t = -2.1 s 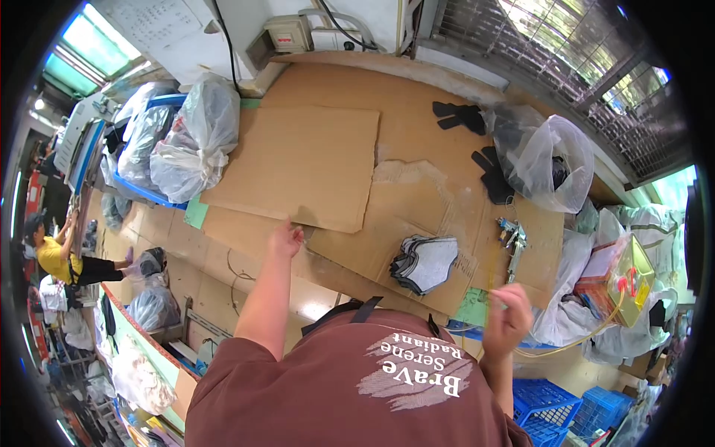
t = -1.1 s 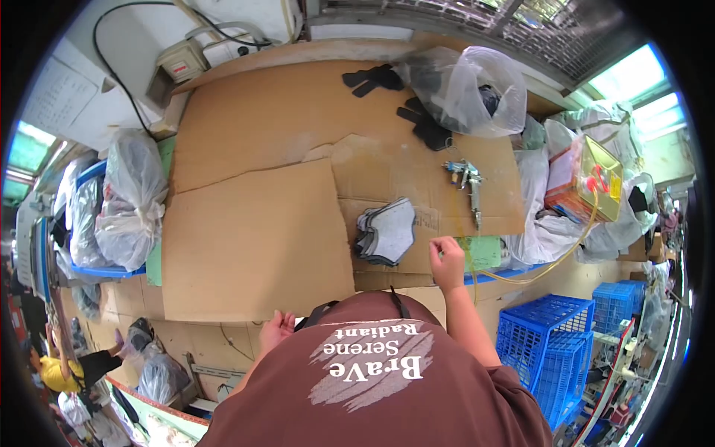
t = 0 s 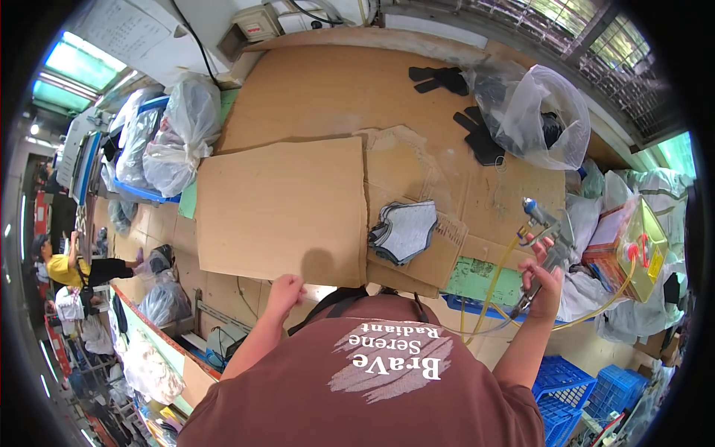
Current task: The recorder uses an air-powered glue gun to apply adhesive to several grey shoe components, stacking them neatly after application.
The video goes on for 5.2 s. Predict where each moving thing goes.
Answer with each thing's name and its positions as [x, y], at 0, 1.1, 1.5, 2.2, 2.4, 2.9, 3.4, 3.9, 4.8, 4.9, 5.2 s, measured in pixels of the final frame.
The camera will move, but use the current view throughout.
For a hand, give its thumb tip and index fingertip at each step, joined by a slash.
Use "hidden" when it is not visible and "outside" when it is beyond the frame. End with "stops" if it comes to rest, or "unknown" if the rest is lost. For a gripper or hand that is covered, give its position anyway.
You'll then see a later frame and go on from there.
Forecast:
metal glue spray gun: [551, 236] [450, 262] [465, 272] [458, 269] [452, 269] [435, 263] [433, 261] [429, 259] [458, 260] [459, 261] [450, 262]
grey fabric shoe piece: [410, 229] [410, 229] [410, 229] [410, 229] [410, 229] [414, 244] [413, 243] [413, 242] [417, 243] [416, 242] [366, 194]
left hand: [301, 281]/[303, 287] [339, 219]/[336, 205] [404, 222]/[397, 200] [400, 242]/[397, 214] [397, 238]/[391, 213] [398, 232]/[396, 228] [399, 228]/[398, 224] [399, 227]/[397, 225] [398, 225]/[396, 223] [397, 225]/[395, 223] [341, 181]/[342, 179]
right hand: [537, 267]/[541, 243] [442, 285]/[442, 272] [451, 288]/[454, 274] [441, 293]/[441, 280] [433, 292]/[436, 277] [426, 281]/[429, 276] [425, 281]/[428, 274] [422, 280]/[425, 275] [445, 282]/[447, 273] [445, 282]/[447, 273] [439, 287]/[439, 280]

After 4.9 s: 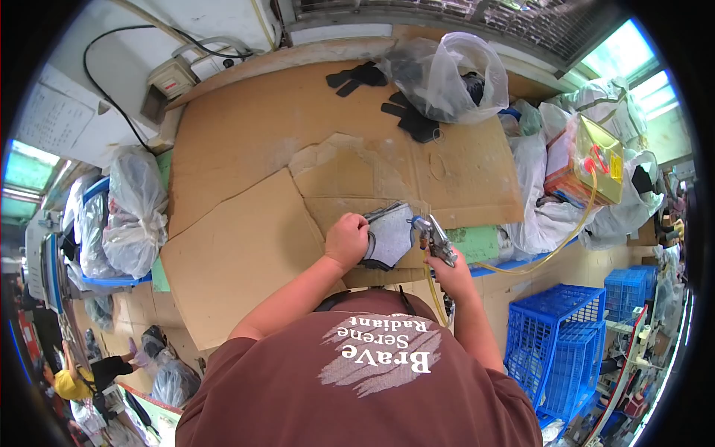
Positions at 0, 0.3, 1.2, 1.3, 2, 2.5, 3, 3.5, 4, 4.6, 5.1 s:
metal glue spray gun: [436, 238] [430, 244] [423, 248] [422, 249] [430, 248] [422, 251] [404, 251] [429, 243] [431, 248] [409, 249] [420, 244]
grey fabric shoe piece: [389, 236] [325, 207] [276, 198] [277, 194] [277, 186] stops
grey fabric shoe piece: hidden hidden [308, 249] [308, 249] [315, 232] [386, 239] [382, 237] [386, 237] [295, 209] [283, 194] [283, 194]
left hand: [365, 227]/[363, 225] [298, 204]/[298, 202] [257, 195]/[259, 194] [257, 193]/[260, 192] [290, 225]/[291, 222] [365, 229]/[366, 226] [361, 228]/[359, 224] [361, 227]/[359, 224] [272, 205]/[275, 201] [367, 234]/[363, 224] [367, 233]/[365, 224]
right hand: [429, 262]/[427, 253] [425, 268]/[422, 262] [421, 273]/[416, 264] [420, 273]/[414, 263] [424, 273]/[421, 264] [421, 272]/[418, 264] [404, 272]/[401, 264] [425, 267]/[422, 258] [427, 273]/[421, 259] [408, 271]/[404, 261] [415, 266]/[413, 258]

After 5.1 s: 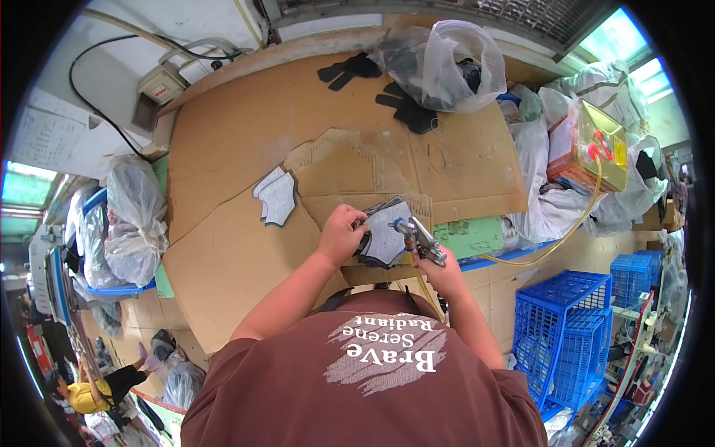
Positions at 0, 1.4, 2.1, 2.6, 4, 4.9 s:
metal glue spray gun: [421, 238] [408, 245] [435, 237] [425, 244] [434, 241] [423, 244]
grey fabric shoe piece: [385, 232] [282, 203] stops
grey fabric shoe piece: hidden [384, 234] [386, 233] [295, 215] stops
grey fabric shoe piece: hidden hidden hidden [385, 233] [386, 233] [302, 226]
left hand: [366, 229]/[364, 220] [366, 231]/[364, 221] [363, 229]/[359, 224] [273, 216]/[271, 212] [365, 227]/[363, 215] [281, 228]/[279, 223]

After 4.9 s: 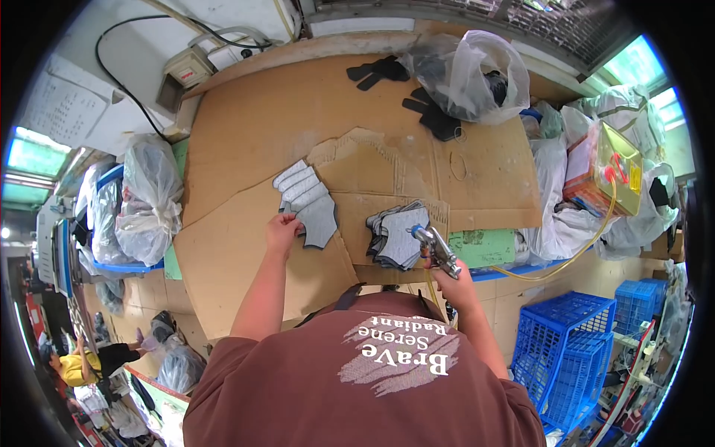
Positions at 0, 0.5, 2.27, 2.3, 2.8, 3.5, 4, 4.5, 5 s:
metal glue spray gun: [438, 249] [423, 249] [424, 244] [425, 244] [445, 243] [423, 251] [428, 252] [427, 253] [423, 249]
grey fabric shoe piece: [403, 235] [403, 235] [402, 235] [403, 235] [401, 233] [324, 242] [322, 245] [321, 236] [325, 234]
left hand: [297, 222]/[295, 217] [340, 215]/[343, 203] [378, 224]/[379, 217] [378, 225]/[379, 217] [371, 223]/[371, 218] [294, 227]/[298, 224] [308, 260]/[300, 255] [301, 243]/[300, 244] [370, 229]/[368, 223]
right hand: [434, 271]/[430, 264] [422, 270]/[417, 261] [420, 267]/[416, 257] [421, 267]/[416, 257] [440, 266]/[436, 256] [422, 270]/[418, 263] [427, 274]/[421, 265] [426, 275]/[421, 266] [421, 269]/[417, 263]

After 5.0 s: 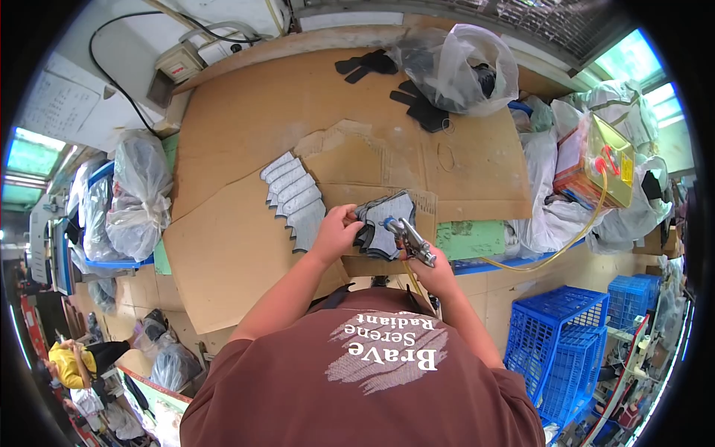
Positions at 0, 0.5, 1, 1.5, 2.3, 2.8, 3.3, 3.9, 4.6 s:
metal glue spray gun: [411, 239] [407, 235] [430, 229] [426, 236] [409, 240] [433, 233] [428, 237] [406, 244] [430, 233]
grey fabric shoe piece: [387, 225] [387, 225] [391, 225] [320, 241] [306, 227] stops
grey fabric shoe piece: hidden hidden hidden [391, 226] [388, 224] [391, 224] [319, 246] [304, 239] [304, 239]
left hand: [358, 220]/[356, 214] [367, 221]/[365, 213] [364, 218]/[363, 215] [297, 239]/[298, 237] [352, 221]/[351, 215] [364, 220]/[364, 216] [295, 245]/[297, 243] [358, 230]/[356, 222] [347, 229]/[350, 223]
right hand: [410, 260]/[405, 254] [406, 256]/[403, 250] [424, 252]/[419, 243] [424, 258]/[418, 249] [408, 262]/[403, 253] [429, 256]/[425, 250] [426, 260]/[419, 247] [408, 265]/[402, 259] [426, 255]/[421, 248]

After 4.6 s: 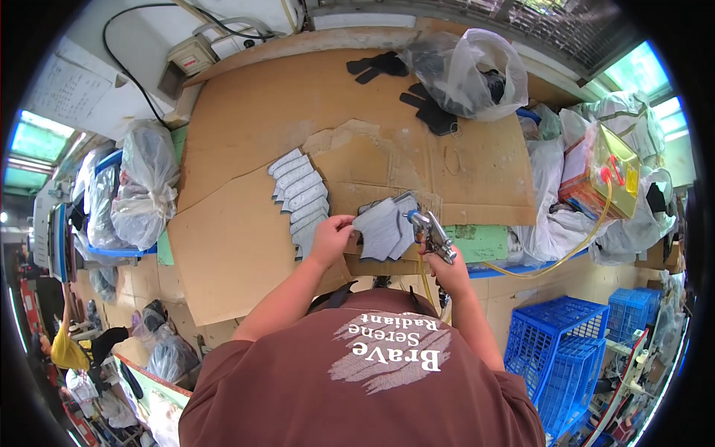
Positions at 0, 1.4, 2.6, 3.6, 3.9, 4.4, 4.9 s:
metal glue spray gun: [433, 235] [429, 237] [427, 241] [435, 233] [438, 234] [424, 241] [414, 242]
grey fabric shoe piece: [378, 228] [309, 241] stops
grey fabric shoe piece: [403, 227] [394, 225] [315, 267] [317, 256] stops
grey fabric shoe piece: hidden hidden [394, 226] [394, 224] [366, 209] [289, 178] [293, 175]
left hand: [351, 228]/[354, 222] [367, 222]/[364, 218] [289, 263]/[291, 263] [369, 224]/[366, 223] [338, 207]/[337, 206] [266, 179]/[266, 178] [374, 225]/[369, 218]
right hand: [428, 257]/[424, 249] [426, 263]/[420, 253] [425, 264]/[419, 255] [432, 255]/[427, 249] [433, 258]/[428, 249] [423, 265]/[418, 258] [415, 263]/[407, 252]

